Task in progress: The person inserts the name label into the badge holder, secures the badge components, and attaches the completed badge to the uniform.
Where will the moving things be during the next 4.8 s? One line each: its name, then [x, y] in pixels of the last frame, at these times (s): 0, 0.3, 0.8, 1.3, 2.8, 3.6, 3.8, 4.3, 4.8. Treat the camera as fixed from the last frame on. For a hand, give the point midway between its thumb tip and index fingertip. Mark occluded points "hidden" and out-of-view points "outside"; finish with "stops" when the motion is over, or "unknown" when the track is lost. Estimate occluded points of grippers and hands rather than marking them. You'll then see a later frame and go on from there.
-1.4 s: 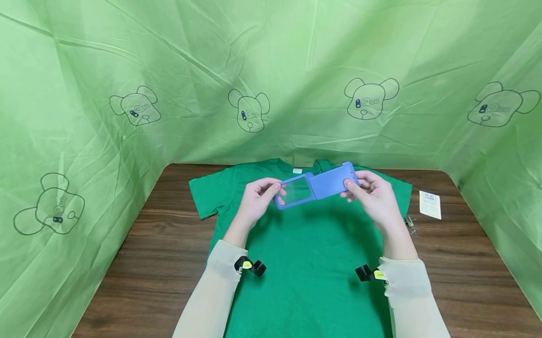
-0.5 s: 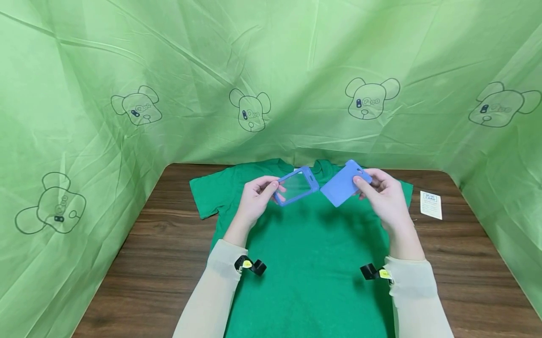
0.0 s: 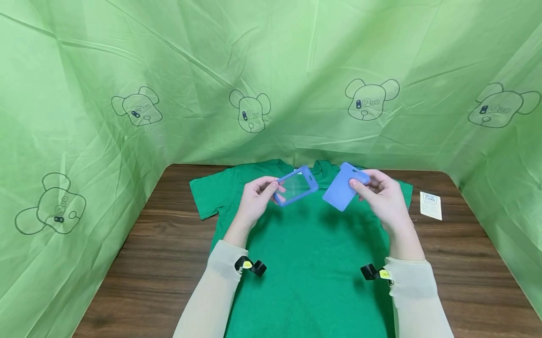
solid blue badge holder back cover: [346, 186] [346, 188] [350, 188] [346, 192] [414, 222] [444, 233] [440, 236] [436, 239] [434, 241]
right hand: [354, 179] [353, 178] [356, 177] [351, 179] [420, 205] [454, 222] [448, 223] [446, 225] [445, 227]

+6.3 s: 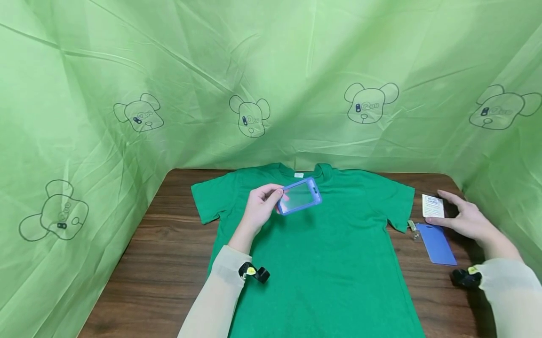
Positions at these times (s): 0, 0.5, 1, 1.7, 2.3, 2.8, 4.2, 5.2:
white printed name label: [433, 207] [432, 207] [433, 208] [432, 205] [410, 189] [381, 184] [328, 189] [322, 188]
right hand: [438, 205] [435, 204] [434, 204] [430, 198] [414, 179] [385, 174] [332, 181] [329, 184]

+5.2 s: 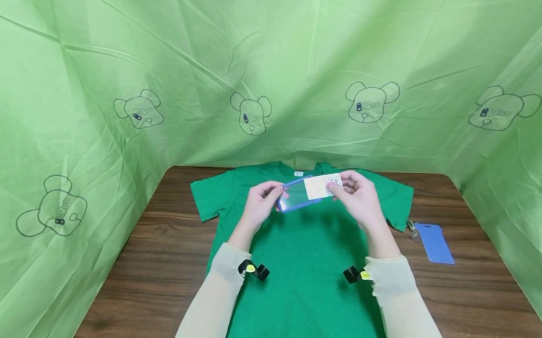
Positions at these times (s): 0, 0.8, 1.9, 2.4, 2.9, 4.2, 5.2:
white printed name label: [324, 186] [321, 188] [307, 194] [304, 196] [300, 196] stops
left hand: [283, 188] [285, 189] [288, 191] [293, 194] [291, 193] [286, 190] [284, 189]
right hand: [330, 182] [328, 184] [313, 192] [313, 194] [314, 194] [313, 196] [320, 195]

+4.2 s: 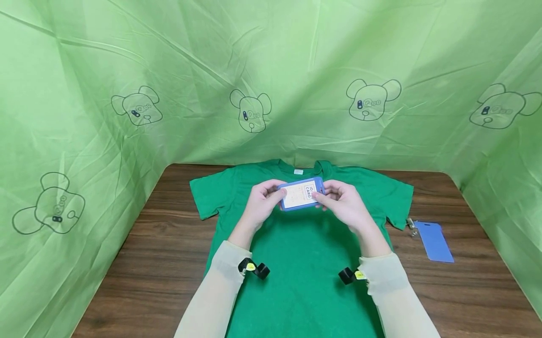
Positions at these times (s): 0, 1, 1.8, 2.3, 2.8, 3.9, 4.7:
right hand: [313, 194] [320, 193] [365, 189] [400, 207] [422, 225] [440, 230] [441, 230]

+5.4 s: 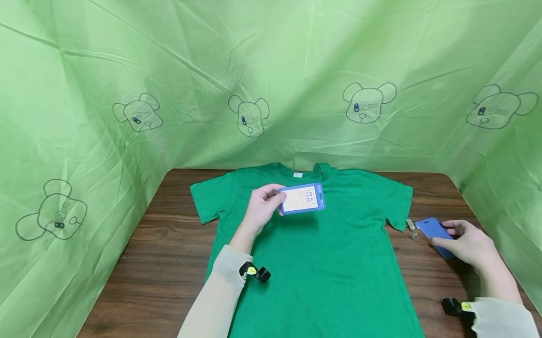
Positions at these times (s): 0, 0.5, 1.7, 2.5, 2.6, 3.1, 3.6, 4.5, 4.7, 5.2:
solid blue badge holder back cover: [438, 238] [439, 237] [443, 226] [412, 208] [404, 202] [371, 178] [348, 178] [338, 182] stops
right hand: [442, 231] [443, 231] [447, 217] [423, 204] [417, 198] [380, 179] [356, 177] [346, 176] [346, 178] [348, 182]

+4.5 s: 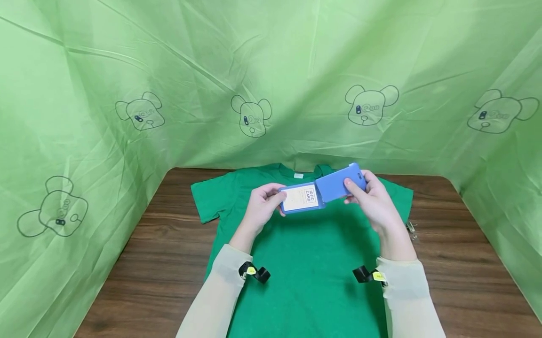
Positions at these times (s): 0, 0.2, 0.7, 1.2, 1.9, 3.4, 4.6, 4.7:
solid blue badge holder back cover: [340, 183] [341, 184] [341, 187] [338, 189] [337, 190] [331, 192] [312, 199] [312, 199]
white printed name label: [300, 197] [300, 198] [300, 197] [300, 198] [299, 198] [299, 198] [289, 203] [289, 202]
right hand: [348, 177] [348, 179] [349, 184] [346, 186] [344, 188] [337, 192] [317, 197] [317, 197]

